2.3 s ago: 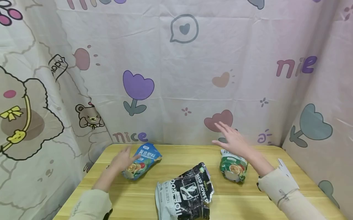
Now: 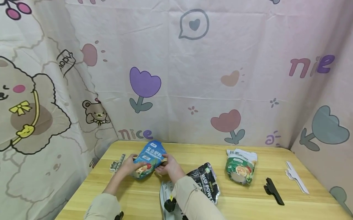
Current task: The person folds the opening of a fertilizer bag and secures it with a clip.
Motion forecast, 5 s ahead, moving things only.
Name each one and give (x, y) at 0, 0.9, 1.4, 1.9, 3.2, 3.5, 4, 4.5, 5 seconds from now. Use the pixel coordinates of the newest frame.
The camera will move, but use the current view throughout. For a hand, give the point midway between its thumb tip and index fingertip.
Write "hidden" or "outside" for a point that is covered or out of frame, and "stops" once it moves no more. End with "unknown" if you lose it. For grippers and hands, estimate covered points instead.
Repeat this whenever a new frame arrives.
left hand: (136, 161) (133, 165) (139, 165) (135, 165) (125, 148) stops
right hand: (157, 162) (153, 155) (156, 154) (153, 155) stops

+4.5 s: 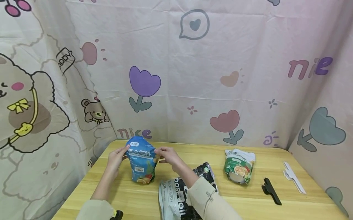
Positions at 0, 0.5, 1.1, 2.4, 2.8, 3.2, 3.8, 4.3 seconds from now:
left hand: (123, 148) (123, 148) (123, 148) (137, 154) (137, 154) (137, 155) (136, 159) (137, 159)
right hand: (150, 153) (150, 153) (150, 154) (144, 154) (144, 154) (144, 155) (141, 159) (143, 159)

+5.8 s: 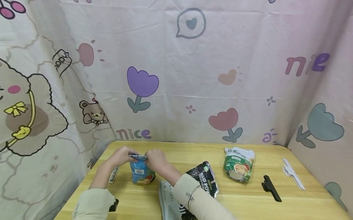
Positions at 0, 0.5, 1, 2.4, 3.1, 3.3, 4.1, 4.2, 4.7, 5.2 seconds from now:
left hand: (134, 161) (135, 162) (135, 162) (138, 159) (136, 156) (136, 156) (130, 156) (131, 156) (127, 157) (125, 156)
right hand: (141, 163) (142, 163) (143, 163) (141, 162) (141, 158) (143, 158) (145, 159) (145, 159) (148, 159) (149, 160)

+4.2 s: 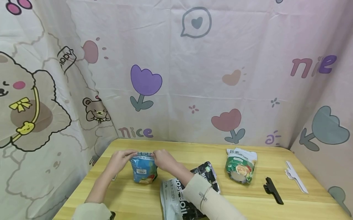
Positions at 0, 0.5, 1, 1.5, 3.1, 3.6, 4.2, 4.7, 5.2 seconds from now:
left hand: (133, 154) (129, 155) (127, 155) (126, 154) (112, 154) (105, 164) (106, 165) (106, 168) (106, 162)

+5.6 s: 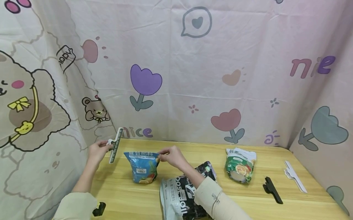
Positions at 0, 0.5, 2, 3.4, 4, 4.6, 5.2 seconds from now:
black-and-white patterned bag clip: (116, 145) (120, 131) (139, 139) (140, 142) (146, 149) (150, 153) (147, 153)
left hand: (106, 144) (109, 134) (126, 139) (128, 142) (137, 147) (143, 153) (139, 154)

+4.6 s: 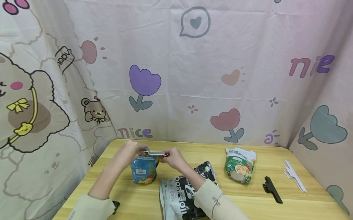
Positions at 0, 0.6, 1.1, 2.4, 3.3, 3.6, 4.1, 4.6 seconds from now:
black-and-white patterned bag clip: (149, 153) (147, 153) (146, 155) (141, 154) (143, 150) (147, 145) (145, 144) (142, 151)
left hand: (142, 153) (138, 155) (139, 156) (124, 165) (136, 167) (136, 165) (137, 164) (130, 170)
right hand: (155, 161) (154, 160) (154, 160) (152, 161) (152, 157) (154, 153) (152, 154) (143, 165)

